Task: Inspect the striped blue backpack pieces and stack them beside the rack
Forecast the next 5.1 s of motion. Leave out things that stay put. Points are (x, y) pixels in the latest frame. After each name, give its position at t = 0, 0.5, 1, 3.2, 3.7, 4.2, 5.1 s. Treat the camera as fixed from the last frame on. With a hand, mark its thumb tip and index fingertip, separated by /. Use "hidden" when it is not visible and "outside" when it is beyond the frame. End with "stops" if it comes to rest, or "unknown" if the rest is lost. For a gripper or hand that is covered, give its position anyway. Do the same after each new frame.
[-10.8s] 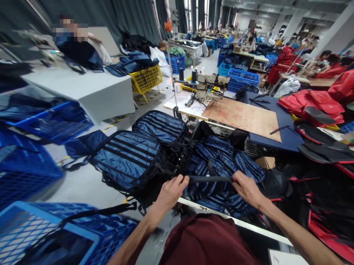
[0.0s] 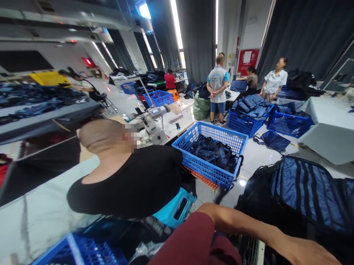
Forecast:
striped blue backpack piece: hidden outside hidden (306, 180) stops

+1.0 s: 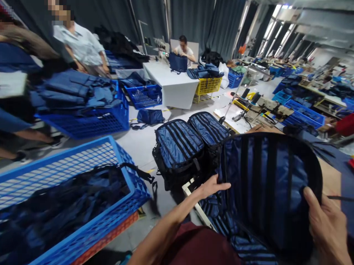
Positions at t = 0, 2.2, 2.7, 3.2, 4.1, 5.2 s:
striped blue backpack piece: (268, 191) (179, 141) stops
striped blue backpack piece: hidden (244, 181) (242, 205) (254, 205) (245, 197) (283, 222)
left hand: (231, 185)/(230, 180) (228, 217)/(223, 217) (265, 253)/(263, 240) (250, 192)/(246, 191) (253, 208)/(247, 208) (210, 171)/(208, 162)
right hand: (305, 190)/(300, 189) (252, 195)/(254, 199) (261, 220)/(261, 220) (268, 233)/(266, 238) (254, 219)/(249, 233) (332, 238)/(319, 241)

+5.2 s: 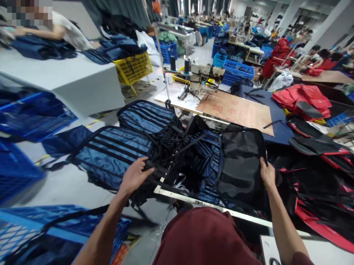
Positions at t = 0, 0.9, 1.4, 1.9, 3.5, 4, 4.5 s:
striped blue backpack piece: (232, 168) (228, 173) (211, 178) (216, 175) (231, 174) (225, 159) (198, 153)
left hand: (159, 167)/(154, 160) (238, 195)/(233, 189) (182, 169)/(188, 165) (202, 173)/(208, 168) (157, 164)/(160, 166) (158, 177)/(159, 177) (129, 159)/(128, 156)
right hand: (261, 157)/(258, 162) (240, 170)/(237, 157) (227, 189)/(229, 187) (228, 171)/(227, 164) unknown

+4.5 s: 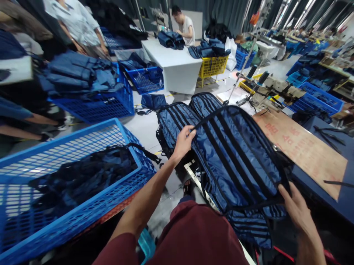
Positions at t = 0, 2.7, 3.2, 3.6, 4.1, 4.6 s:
striped blue backpack piece: (238, 158) (177, 122) stops
striped blue backpack piece: hidden (250, 179) (237, 178) (239, 179) (245, 180) (241, 187)
right hand: (279, 184)/(276, 180) (249, 183)/(246, 184) (247, 197)/(246, 199) (250, 192)/(244, 198) (251, 187)/(247, 183) (269, 184)/(266, 183)

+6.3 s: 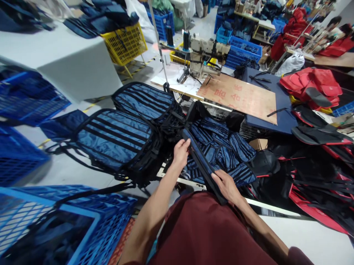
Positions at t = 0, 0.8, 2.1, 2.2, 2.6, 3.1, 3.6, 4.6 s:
striped blue backpack piece: (204, 166) (239, 161) (206, 168) (207, 166) (215, 167) (228, 167) (212, 154) (193, 152)
left hand: (194, 140)/(191, 144) (168, 153)/(164, 145) (182, 155)/(184, 155) (182, 155)/(185, 155) (203, 164)/(207, 161) (185, 203)/(183, 196) (142, 152)/(152, 147) (110, 200)/(128, 184)
right hand: (214, 173)/(212, 180) (270, 148)/(265, 153) (226, 170)/(228, 171) (229, 163)/(229, 165) (223, 160)/(223, 150) (265, 136)/(262, 132) (244, 156)/(244, 148) (236, 132)/(236, 129)

